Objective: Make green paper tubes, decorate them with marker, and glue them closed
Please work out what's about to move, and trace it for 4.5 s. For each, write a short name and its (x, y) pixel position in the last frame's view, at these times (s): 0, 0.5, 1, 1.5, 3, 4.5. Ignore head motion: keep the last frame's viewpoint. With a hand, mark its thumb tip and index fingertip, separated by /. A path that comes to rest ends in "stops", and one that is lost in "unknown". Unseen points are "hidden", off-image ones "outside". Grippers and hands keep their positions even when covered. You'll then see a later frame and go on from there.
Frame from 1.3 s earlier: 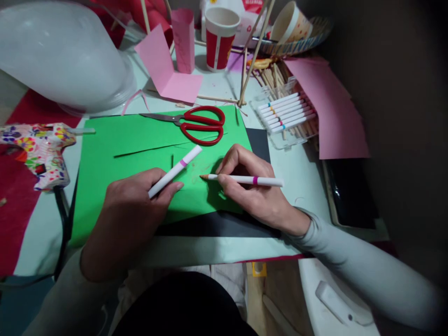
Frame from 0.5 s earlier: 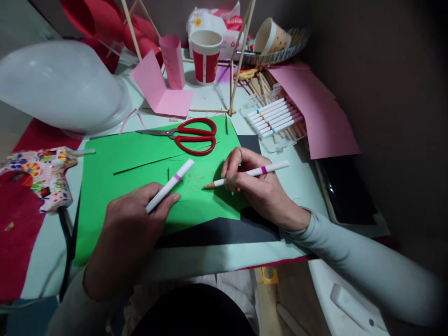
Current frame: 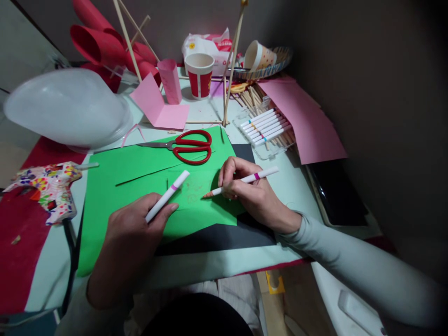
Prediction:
white marker with orange tip: (242, 182) (264, 156) (258, 167) (252, 172) (253, 182) hidden
capped white marker: (167, 196) (135, 186) (134, 186) (131, 182) (171, 189) hidden
small green paper card: (192, 191) (179, 178) (187, 183) (190, 182) (246, 132) (246, 132)
left hand: (172, 204)/(164, 216) (162, 196)/(154, 203) (163, 196)/(152, 197) (161, 196)/(154, 204) (165, 203)/(167, 208) (171, 204)/(163, 175)
right hand: (223, 186)/(231, 189) (250, 147)/(247, 150) (232, 163)/(227, 162) (229, 164)/(235, 177) (230, 175)/(210, 165) (173, 95)/(182, 109)

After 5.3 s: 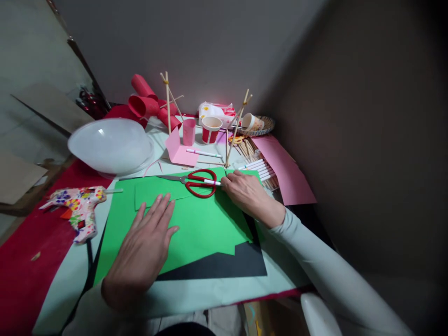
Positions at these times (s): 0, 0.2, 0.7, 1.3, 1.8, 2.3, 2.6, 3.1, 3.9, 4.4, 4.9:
white marker with orange tip: (218, 184) (218, 183) (209, 193) (217, 180) (231, 180) (229, 179) (238, 174) (254, 162) (242, 200) (269, 196) (284, 204)
small green paper card: (246, 177) (246, 177) (246, 177) (246, 177) (246, 177) (246, 177) (246, 177) (246, 177) (250, 180) (249, 177) (262, 189)
red-handled scissors: (192, 182) (192, 182) (192, 182) (204, 168) (216, 168) (216, 168) (220, 163) (232, 151) (187, 185) stops
long green paper strip: (170, 191) (170, 191) (170, 191) (170, 191) (175, 195) (175, 195) (174, 193) (172, 184) (173, 200) stops
left hand: (175, 226)/(175, 204) (185, 222)/(184, 200) (192, 222)/(187, 198) (177, 223)/(181, 206) (178, 209)/(182, 192) (165, 215)/(186, 195) (167, 210)/(182, 190) (165, 197)/(171, 190) (190, 238)/(196, 219) (184, 238)/(192, 219) (185, 240)/(193, 220)
right hand: (226, 185)/(227, 188) (229, 186)/(227, 188) (209, 183)/(208, 185) (220, 171)/(219, 173) (231, 172)/(232, 173) (234, 173)/(232, 174) (236, 169)/(238, 169) (249, 160)/(250, 159) (233, 193)/(231, 194) (267, 182)/(265, 190) (281, 196)/(278, 205)

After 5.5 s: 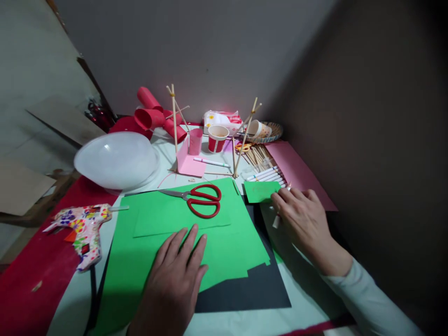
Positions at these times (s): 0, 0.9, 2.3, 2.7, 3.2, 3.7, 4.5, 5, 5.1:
white marker with orange tip: (281, 207) (232, 182) (236, 169) (248, 253) (269, 269) (292, 268) (262, 262) (285, 314) (315, 303)
long green paper strip: hidden hidden hidden (198, 258) (206, 267) (203, 272) (192, 252) (203, 286) (204, 269)
left hand: (202, 259)/(208, 238) (192, 265)/(209, 244) (197, 269)/(205, 246) (189, 285)/(190, 250) (171, 295)/(182, 262) (143, 300)/(172, 269) (142, 274)/(160, 255) unknown
right hand: (279, 201)/(277, 207) (229, 178)/(218, 177) (218, 166)/(216, 168) (230, 274)/(223, 247) (260, 285)/(240, 272) (277, 295)/(251, 277) (253, 273)/(242, 269) outside/(239, 324) (280, 335)/(254, 318)

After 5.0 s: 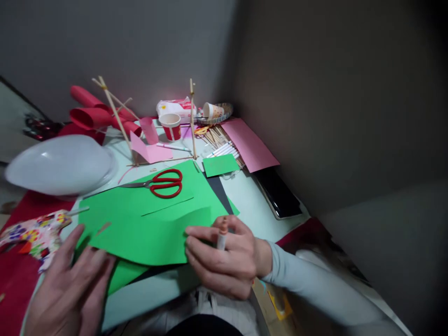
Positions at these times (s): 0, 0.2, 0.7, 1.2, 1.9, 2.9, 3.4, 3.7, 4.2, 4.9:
white marker with orange tip: (222, 239) (239, 224) (225, 190) (184, 205) (181, 212) (193, 206) (192, 223) (206, 205) (194, 216) (177, 216)
long green paper strip: (153, 238) (160, 231) (171, 222) (169, 228) hidden (127, 234) (140, 223) (151, 234) (174, 236) (178, 265)
right hand: (200, 262)/(190, 258) (213, 251)/(200, 250) (218, 199)/(202, 196) (186, 191)/(175, 206) (164, 213)/(174, 218) (172, 215)/(165, 205) (169, 228)/(158, 205) (177, 201)/(173, 197) (181, 215)/(167, 196) (167, 208)/(163, 220)

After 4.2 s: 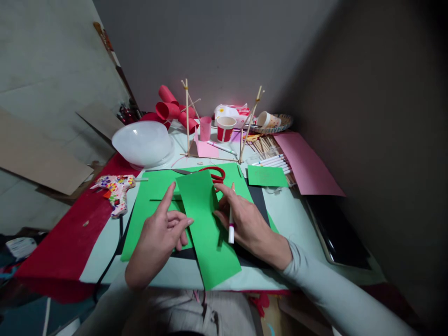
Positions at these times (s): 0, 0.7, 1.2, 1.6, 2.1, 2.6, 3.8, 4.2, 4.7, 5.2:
white marker with orange tip: (232, 217) (222, 210) (217, 214) (219, 216) (216, 212) (213, 211) (214, 215) stops
long green paper strip: (208, 229) (206, 258) (203, 252) (205, 251) (207, 250) (204, 244) (205, 246) (205, 251) stops
left hand: (197, 215)/(173, 185) (190, 245)/(198, 227) (193, 247)/(199, 225) (194, 251)/(199, 225) (194, 255)/(198, 228) (194, 246)/(197, 225) (194, 251)/(196, 226) (194, 251)/(195, 227) (194, 252)/(195, 226) (190, 255)/(197, 223)
right hand: (218, 212)/(212, 188) (215, 199)/(207, 208) (202, 209)/(206, 210) (200, 210)/(205, 213) (200, 207)/(203, 210) (200, 207)/(201, 209) (198, 215)/(200, 213) (195, 213)/(200, 213) (195, 213)/(202, 213) (198, 217)/(201, 215)

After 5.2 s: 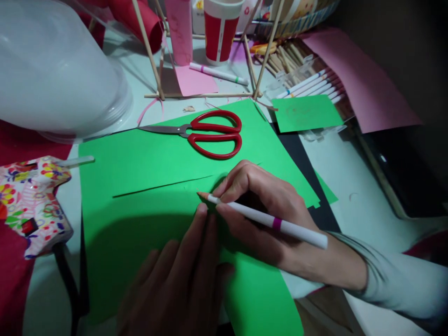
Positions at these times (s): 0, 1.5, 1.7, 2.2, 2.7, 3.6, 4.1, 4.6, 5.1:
white marker with orange tip: (260, 217) (295, 203) (301, 213) (276, 207) (279, 211) (279, 181) (256, 193) (263, 195) (267, 203)
long green paper strip: (245, 264) (242, 257) (243, 261) (241, 260) (243, 262) (241, 256) (240, 252) (238, 253) (240, 257)
left hand: (215, 265)/(215, 220) (209, 261)/(216, 219) (219, 267)/(220, 224) (213, 254)/(211, 219) (217, 256)/(216, 223) (218, 262)/(217, 225) (216, 257)/(217, 222) (216, 259)/(218, 216) (220, 261)/(217, 217)
right hand: (221, 217)/(229, 216) (228, 196)/(257, 202) (240, 198)/(259, 208) (227, 199)/(240, 206) (230, 206)/(240, 206) (231, 176)/(243, 189) (203, 203)/(222, 204) (206, 207)/(222, 203) (208, 205)/(229, 205)

